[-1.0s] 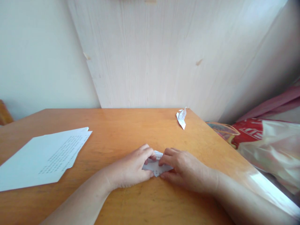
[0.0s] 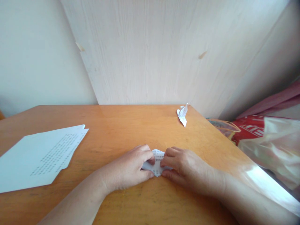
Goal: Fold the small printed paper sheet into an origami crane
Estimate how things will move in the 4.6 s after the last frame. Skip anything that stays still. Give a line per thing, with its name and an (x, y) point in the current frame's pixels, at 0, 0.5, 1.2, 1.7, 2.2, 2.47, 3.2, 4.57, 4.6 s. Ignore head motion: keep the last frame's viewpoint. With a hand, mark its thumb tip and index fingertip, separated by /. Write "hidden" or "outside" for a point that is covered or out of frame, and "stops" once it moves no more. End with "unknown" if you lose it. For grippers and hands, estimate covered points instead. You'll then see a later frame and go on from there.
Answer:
left hand: (153, 174)/(154, 169) (153, 171)/(154, 168) (151, 173)/(154, 168) (151, 172)/(153, 167) (151, 169)/(152, 171) (151, 167)/(150, 170) (153, 165)/(151, 170) (152, 163)/(149, 169) (151, 163)/(149, 169)
right hand: (165, 172)/(164, 174) (167, 172)/(164, 175) (166, 172)/(164, 174) (167, 170)/(168, 175) (166, 167)/(166, 174) (165, 164)/(166, 172) (166, 168)/(164, 172) (165, 164)/(165, 165) (165, 165)/(165, 165)

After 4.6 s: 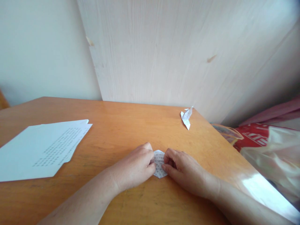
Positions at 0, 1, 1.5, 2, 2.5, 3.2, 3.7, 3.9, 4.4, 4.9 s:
left hand: (154, 163)/(151, 169) (155, 163)/(159, 169) (154, 163)/(160, 169) (154, 163)/(160, 168) (155, 163)/(160, 169) (142, 163)/(145, 170) (149, 164)/(143, 168) (153, 164)/(145, 166) (149, 167)/(143, 167) (148, 168)/(143, 167)
right hand: (167, 166)/(167, 167) (169, 167)/(166, 167) (171, 166)/(174, 164) (179, 168)/(181, 165) (170, 167)/(167, 167) (165, 173)/(156, 178) (163, 169)/(159, 170) (164, 168)/(160, 168) (163, 168)/(161, 166) (162, 168)/(161, 166)

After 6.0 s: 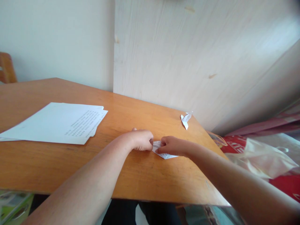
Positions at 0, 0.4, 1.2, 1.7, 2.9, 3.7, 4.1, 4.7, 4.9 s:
small folded printed paper: (160, 149) (160, 149) (162, 148) (164, 149) (165, 149) (166, 149) (167, 149) (167, 154) (168, 157)
left hand: (150, 150)/(151, 151) (154, 148)/(149, 150) (158, 151)/(151, 147) (162, 150)/(160, 148) (161, 150)/(160, 147) (161, 150)/(159, 147) (158, 150)/(159, 148) (159, 148)/(159, 145) (160, 146)/(159, 146)
right hand: (160, 153)/(163, 152) (159, 153)/(163, 152) (163, 154)/(167, 151) (164, 154)/(171, 154) (170, 155)/(175, 153) (177, 152)/(178, 150) (172, 141)/(169, 139) (170, 146)/(170, 146) (172, 150)/(172, 147)

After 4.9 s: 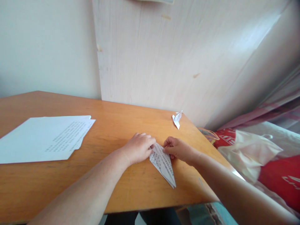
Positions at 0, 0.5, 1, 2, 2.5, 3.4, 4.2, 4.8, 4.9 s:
small folded printed paper: (161, 160) (162, 151) (160, 152) stops
left hand: (152, 150)/(151, 150) (166, 161)/(158, 155) (155, 159)/(156, 154) (153, 153)/(155, 157) (156, 159)/(155, 159) (155, 153)/(154, 159) (157, 156)/(155, 158) (152, 158)/(153, 159) (151, 158)/(152, 159)
right hand: (165, 152)/(165, 149) (169, 155)/(170, 151) (172, 150)/(166, 149) (168, 158)/(160, 160) (166, 159)/(163, 160) (164, 152)/(165, 157) (166, 154)/(166, 158) (166, 159)/(163, 160) (166, 157)/(162, 159)

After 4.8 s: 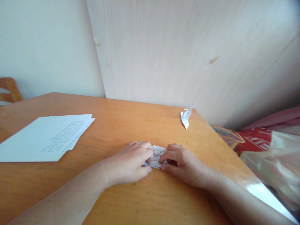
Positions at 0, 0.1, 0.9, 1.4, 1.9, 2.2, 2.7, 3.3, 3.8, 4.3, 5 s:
left hand: (148, 165)/(148, 166) (146, 165)/(148, 167) (151, 160)/(149, 165) (152, 156)/(149, 162) (151, 157)/(153, 157) (152, 158)/(156, 158) (153, 157)/(155, 162) (154, 159)/(153, 166) stops
right hand: (165, 167)/(161, 167) (165, 165)/(160, 167) (163, 158)/(165, 162) (163, 157)/(165, 160) (164, 157)/(165, 160) (164, 158)/(165, 160) (163, 157)/(165, 159) (169, 152)/(168, 155) (165, 158)/(170, 156) (173, 159)/(176, 157) (168, 163)/(158, 163)

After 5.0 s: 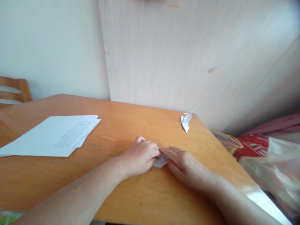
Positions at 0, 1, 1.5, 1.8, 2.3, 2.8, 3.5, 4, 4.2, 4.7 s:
small folded printed paper: (160, 159) (156, 156) (155, 157) (155, 157) (156, 156) (156, 156) (155, 157) (154, 156) (155, 157) (158, 157)
left hand: (155, 158)/(155, 164) (151, 151)/(151, 154) (147, 155)/(140, 162) (156, 156)/(143, 159) (158, 157)/(144, 158) (157, 160)/(143, 162) (145, 162)/(143, 162) (145, 159)/(143, 159) (150, 155)/(149, 154) (155, 159)/(159, 156)
right hand: (168, 162)/(159, 161) (164, 169)/(157, 165) (165, 168)/(160, 166) (166, 168)/(155, 163) (166, 168)/(155, 163) (166, 168)/(158, 166) (166, 168)/(158, 165) (166, 168)/(159, 166) (166, 168)/(158, 166) (167, 165)/(157, 165)

